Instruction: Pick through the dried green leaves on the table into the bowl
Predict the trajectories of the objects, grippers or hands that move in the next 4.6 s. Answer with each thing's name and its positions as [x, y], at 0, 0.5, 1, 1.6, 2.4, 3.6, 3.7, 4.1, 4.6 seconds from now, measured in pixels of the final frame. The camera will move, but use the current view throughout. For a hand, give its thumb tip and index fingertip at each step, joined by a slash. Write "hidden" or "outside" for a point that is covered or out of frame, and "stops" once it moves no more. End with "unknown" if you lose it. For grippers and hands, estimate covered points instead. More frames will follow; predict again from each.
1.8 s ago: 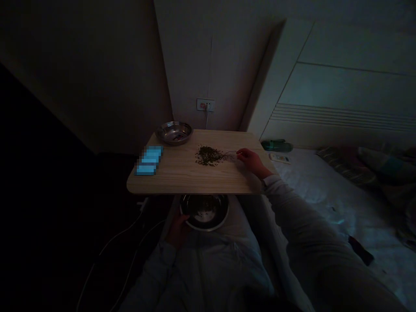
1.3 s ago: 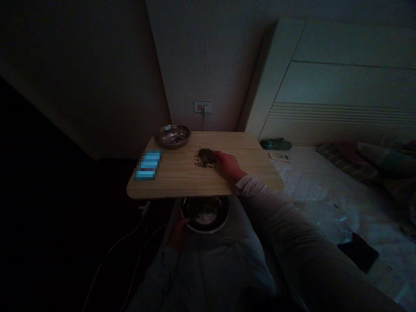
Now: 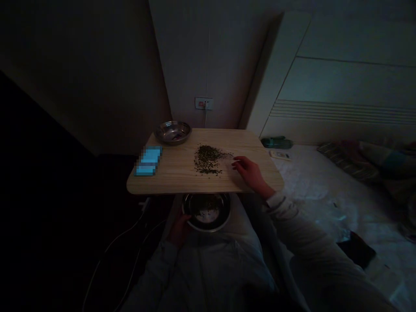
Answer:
small clear plastic scraper: [226, 162] [229, 174] [225, 174] [226, 176] [231, 176] [216, 179] [214, 180] [207, 186] [210, 176]
right hand: [235, 164]/[231, 160] [239, 175]/[235, 172] [234, 176]/[230, 174] [235, 179]/[231, 176] [241, 177]/[236, 174] [226, 180]/[221, 177] [224, 182]/[219, 178] [217, 188]/[210, 184] [220, 176]/[215, 172]

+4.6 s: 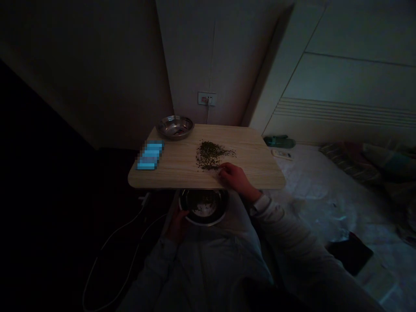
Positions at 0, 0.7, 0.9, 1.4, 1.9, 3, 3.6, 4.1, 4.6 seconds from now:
steel bowl with green bits: [203, 206] [194, 206] [194, 206] [197, 207] [197, 208] [200, 208] [209, 208] stops
small clear plastic scraper: [212, 172] [207, 172] [207, 172] [204, 171] [197, 181] [216, 171] [228, 177] stops
left hand: [189, 209]/[186, 194] [180, 211]/[174, 198] [180, 211]/[174, 197] [181, 211]/[178, 197] [182, 211]/[178, 198] [184, 211]/[181, 197] [194, 210]/[193, 198] stops
right hand: [222, 172]/[217, 168] [216, 172]/[210, 168] [216, 173]/[210, 169] [214, 171]/[209, 167] [209, 179]/[201, 176] [226, 171]/[221, 167] [239, 179]/[234, 176] stops

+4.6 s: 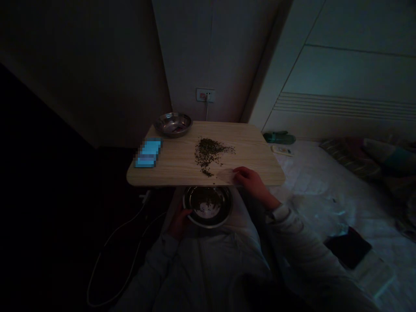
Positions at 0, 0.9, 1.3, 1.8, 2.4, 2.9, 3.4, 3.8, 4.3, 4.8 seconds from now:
small clear plastic scraper: [226, 175] [223, 176] [222, 177] [219, 180] [221, 174] [218, 173] [217, 175] [215, 177] [210, 181] [217, 170]
right hand: [237, 176]/[231, 173] [234, 177]/[228, 174] [233, 178]/[228, 176] [229, 181]/[223, 178] [231, 175]/[226, 172] [228, 174]/[222, 171] [228, 176]/[222, 173] [225, 178]/[219, 175] [222, 180]/[215, 177] [226, 172]/[220, 169]

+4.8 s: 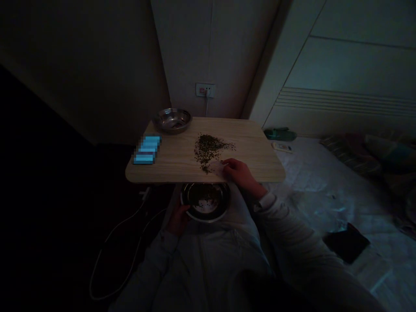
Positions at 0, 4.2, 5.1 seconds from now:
small clear plastic scraper: [216, 166] [211, 175] [209, 173]
right hand: [226, 169]/[220, 165] [221, 177]/[215, 173] [219, 174]/[214, 171]

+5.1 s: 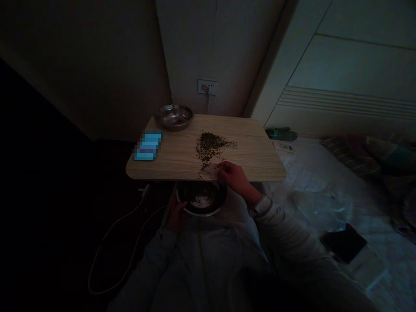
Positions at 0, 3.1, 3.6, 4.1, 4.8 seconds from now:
small clear plastic scraper: [211, 171] [223, 165] [223, 165] [220, 167] [211, 168]
left hand: [187, 200]/[183, 186] [192, 205]/[192, 195] [191, 205]/[191, 196] unknown
right hand: [221, 172]/[215, 168] [232, 167]/[228, 164] [232, 166]/[228, 164] [230, 169]/[225, 167] [218, 169]/[214, 165]

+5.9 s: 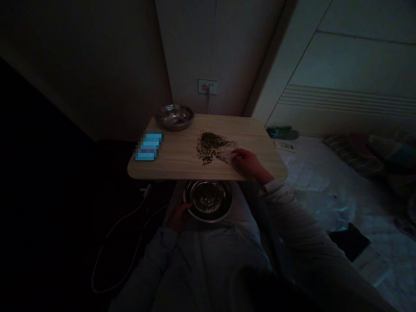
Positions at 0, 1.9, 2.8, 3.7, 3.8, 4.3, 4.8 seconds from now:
small clear plastic scraper: [225, 156] [217, 171] [217, 166] [215, 168] [214, 169] [204, 172] [213, 168]
right hand: [234, 157]/[230, 154] [227, 171]/[221, 168] [227, 166]/[221, 162] [225, 168]/[219, 164] [224, 168]/[218, 165] [214, 171]/[208, 167] [222, 170]/[216, 167]

